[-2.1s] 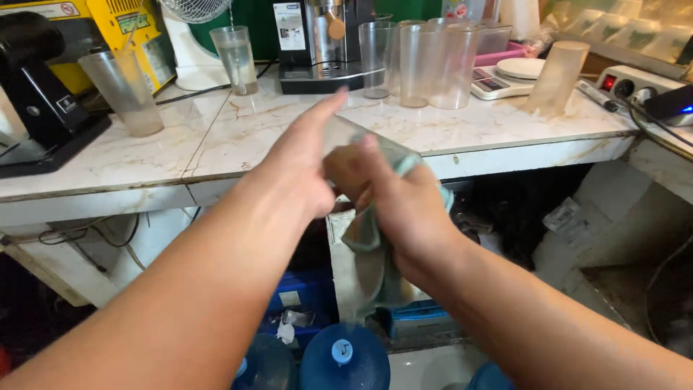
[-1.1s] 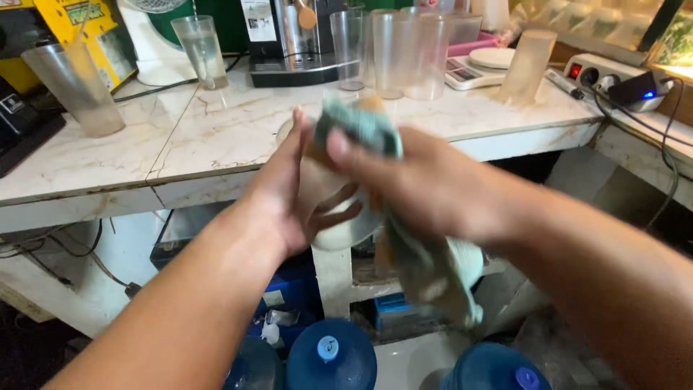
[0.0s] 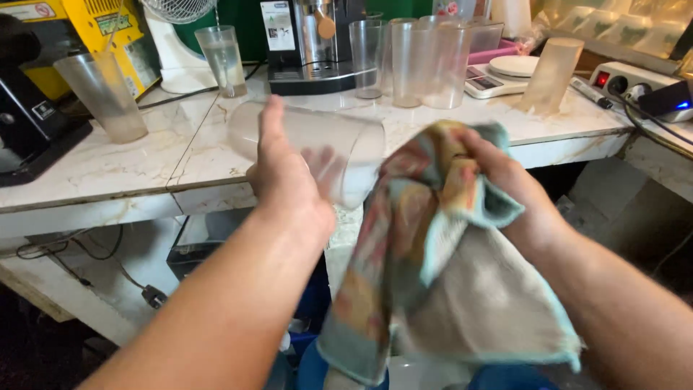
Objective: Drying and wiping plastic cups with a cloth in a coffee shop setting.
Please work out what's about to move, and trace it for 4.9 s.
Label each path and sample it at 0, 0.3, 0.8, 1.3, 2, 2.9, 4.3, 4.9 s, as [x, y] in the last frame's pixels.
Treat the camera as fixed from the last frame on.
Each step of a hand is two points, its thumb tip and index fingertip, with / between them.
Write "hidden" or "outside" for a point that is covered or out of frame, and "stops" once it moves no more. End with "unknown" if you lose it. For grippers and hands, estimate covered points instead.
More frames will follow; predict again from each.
teal patterned cloth: [439, 249] [405, 249] [405, 178] [417, 170] [423, 199] [411, 243] [412, 257] [406, 220]
frosted plastic cup: [309, 149] [344, 134] [321, 123] [334, 118] [332, 178] [287, 182] [295, 155] [313, 108]
left hand: [288, 98]/[299, 137] [365, 119]/[313, 110] [324, 90]/[368, 119] [335, 73]/[374, 111] [333, 136]/[344, 169] [265, 143]/[283, 160] [270, 111]/[274, 139] [306, 62]/[322, 99]
right hand: [451, 131]/[420, 155] [420, 141]/[410, 157] [374, 141]/[358, 144] [346, 177]/[351, 188] [363, 197]/[357, 190] [467, 133]/[411, 147] [409, 168]/[390, 181] [388, 110]/[344, 140]

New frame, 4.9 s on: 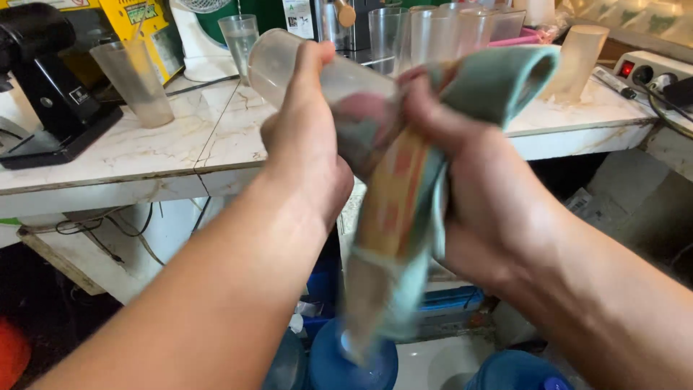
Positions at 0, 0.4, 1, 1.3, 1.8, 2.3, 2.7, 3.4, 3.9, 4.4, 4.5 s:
teal patterned cloth: [412, 195] [381, 272] [405, 257] [422, 239] [411, 251] [374, 213] [403, 185] [357, 134] [373, 129] [395, 138] [399, 145]
frosted plastic cup: [325, 95] [307, 172] [355, 215] [369, 209] [363, 231] [320, 191] [355, 126] [312, 63] [345, 72] [371, 67] [376, 61]
left hand: [320, 50]/[333, 88] [322, 127]/[283, 147] [345, 160]/[374, 189] [364, 151]/[392, 183] [347, 164]/[379, 196] [300, 148]/[345, 173] [318, 56]/[378, 98] [333, 49]/[306, 68] [367, 56]/[347, 83] [397, 58]/[378, 79] [400, 55]/[382, 73]
right hand: [397, 90]/[355, 121] [396, 194]/[382, 202] [386, 194]/[367, 198] [431, 149]/[409, 171] [372, 188]/[359, 189] [362, 217]/[346, 208] [388, 67]/[357, 85] [362, 61]/[347, 85] [368, 71]/[353, 83] [400, 77]/[390, 100] [406, 79]/[403, 108]

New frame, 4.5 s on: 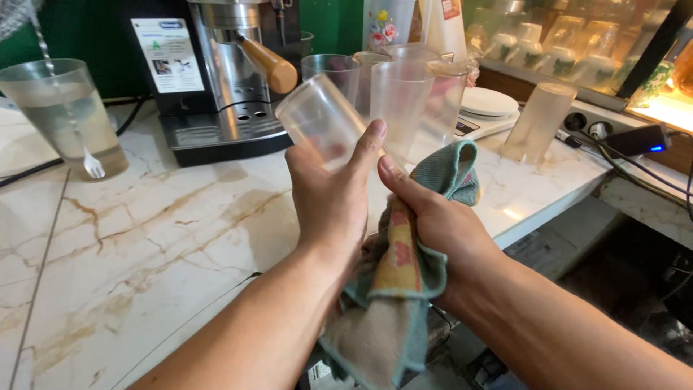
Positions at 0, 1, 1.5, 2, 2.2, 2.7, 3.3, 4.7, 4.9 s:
teal patterned cloth: [398, 265] [563, 286] [552, 273] [483, 245] [419, 242] [198, 295] [204, 287] [232, 241] [232, 241]
frosted plastic cup: [330, 130] [348, 129] [351, 120] [350, 122] [350, 122] [350, 122] [350, 122] [360, 117] [359, 120]
left hand: [376, 125]/[330, 137] [376, 143]/[322, 113] [376, 157]/[308, 103] [330, 194]/[277, 147] [222, 215]/[175, 188] outside outside [388, 156]/[333, 137] [383, 156]/[334, 135]
right hand: [388, 159]/[386, 200] [550, 209]/[546, 224] [525, 212]/[517, 222] [448, 197]/[441, 216] [370, 169]/[355, 193] [170, 226]/[181, 216] [196, 208]/[210, 208] [425, 194]/[418, 201] [422, 192]/[417, 203]

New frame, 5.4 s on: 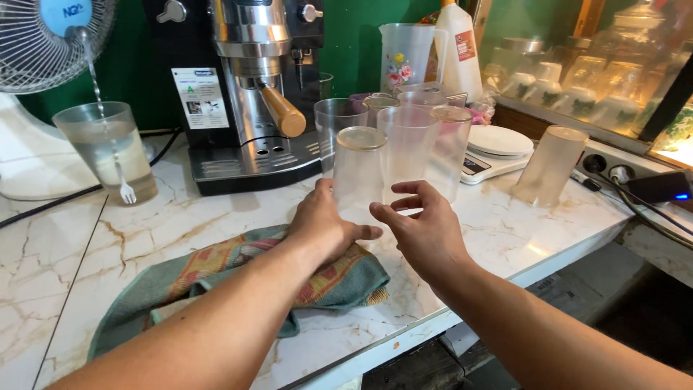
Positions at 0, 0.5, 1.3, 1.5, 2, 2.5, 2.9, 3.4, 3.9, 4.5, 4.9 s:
frosted plastic cup: [360, 179] [361, 182] [492, 52] [485, 57] [499, 59] [481, 75] [454, 136] [460, 135] stops
frosted plastic cup: [406, 152] [406, 152] [406, 152] [406, 152] [406, 152] [398, 152] [390, 157] [390, 158] [409, 168] [404, 171] [405, 172]
left hand: [379, 235]/[338, 187] [373, 239]/[335, 199] [371, 236]/[362, 226] [372, 234]/[364, 224] [414, 199]/[343, 166] [411, 188]/[370, 175] [401, 194]/[362, 179] [403, 197]/[361, 181] [382, 224]/[369, 200] [368, 217]/[354, 207] [364, 220]/[351, 207]
right hand: [374, 207]/[393, 191] [384, 208]/[410, 190] [464, 51]/[520, 36] [460, 56]/[510, 43] [472, 57]/[521, 45] [454, 80]/[494, 57] [430, 146]/[485, 108] [429, 162]/[472, 128] [380, 195]/[428, 163] [381, 213]/[412, 191] [382, 215]/[416, 190]

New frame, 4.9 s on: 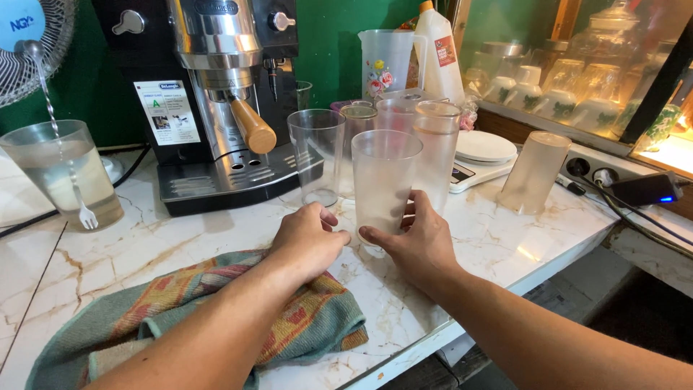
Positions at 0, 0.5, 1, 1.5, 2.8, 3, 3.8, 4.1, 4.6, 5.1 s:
frosted plastic cup: [434, 149] [434, 149] [434, 149] [424, 150] [351, 41] [341, 51] [347, 109] stops
frosted plastic cup: [432, 165] [432, 165] [432, 165] [421, 164] [349, 56] [340, 66] [346, 120] stops
frosted plastic cup: [384, 186] [384, 188] [377, 189] [367, 181] [359, 188] [359, 188] [359, 188] [359, 188] [359, 188] [369, 70]
clear plastic cup: [317, 157] [317, 157] [317, 157] [317, 157] [300, 169] [301, 167] [303, 166] [305, 168] [310, 178] [356, 189]
left hand: [345, 236]/[332, 223] [339, 207]/[290, 191] [344, 212]/[297, 194] [387, 242]/[338, 199] [311, 207]/[277, 187] [311, 204]/[275, 186] [326, 194]/[278, 176] [327, 196]/[281, 177] [335, 205]/[289, 184] [370, 218]/[328, 188]
right hand: [363, 232]/[397, 203] [361, 236]/[396, 208] [359, 237]/[393, 203] [399, 187]/[444, 154] [334, 81]/[381, 60] [330, 98]/[377, 73] [332, 91]/[372, 53] [341, 96]/[356, 77] [390, 165]/[413, 124] [353, 41]/[390, 17]

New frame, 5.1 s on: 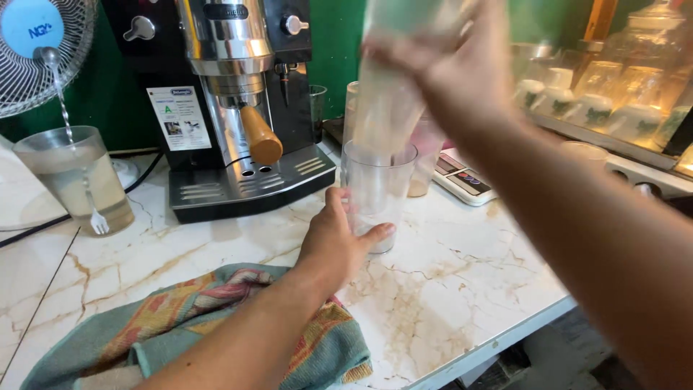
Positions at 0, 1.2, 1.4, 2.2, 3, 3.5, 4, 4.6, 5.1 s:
frosted plastic cup: [395, 76] [447, 77] [433, 125] [443, 132] [448, 169] [471, 169] [460, 138] [441, 172] [443, 169]
clear plastic cup: [377, 197] [444, 91] [430, 135] [441, 144] [457, 183] [491, 163] [469, 126] [443, 160] [445, 156]
frosted plastic cup: [424, 160] [424, 160] [424, 160] [440, 156] [496, 197] [535, 160] [498, 117] [458, 152] [462, 156]
left hand: [391, 230]/[348, 195] [397, 253]/[382, 238] [396, 255]/[381, 241] [396, 251]/[379, 240] [464, 138]/[404, 134] [401, 156]/[408, 184] [397, 175]/[416, 191] [426, 249]/[399, 187] [424, 247]/[401, 189]
right hand: [379, 45]/[421, 17] [424, 81]/[472, 56] [409, 112]/[480, 56] [420, 155]/[455, 130] [480, 247]/[503, 174] [466, 152]/[488, 140] [407, 176]/[477, 135] [402, 225]/[464, 161] [405, 225]/[455, 179]

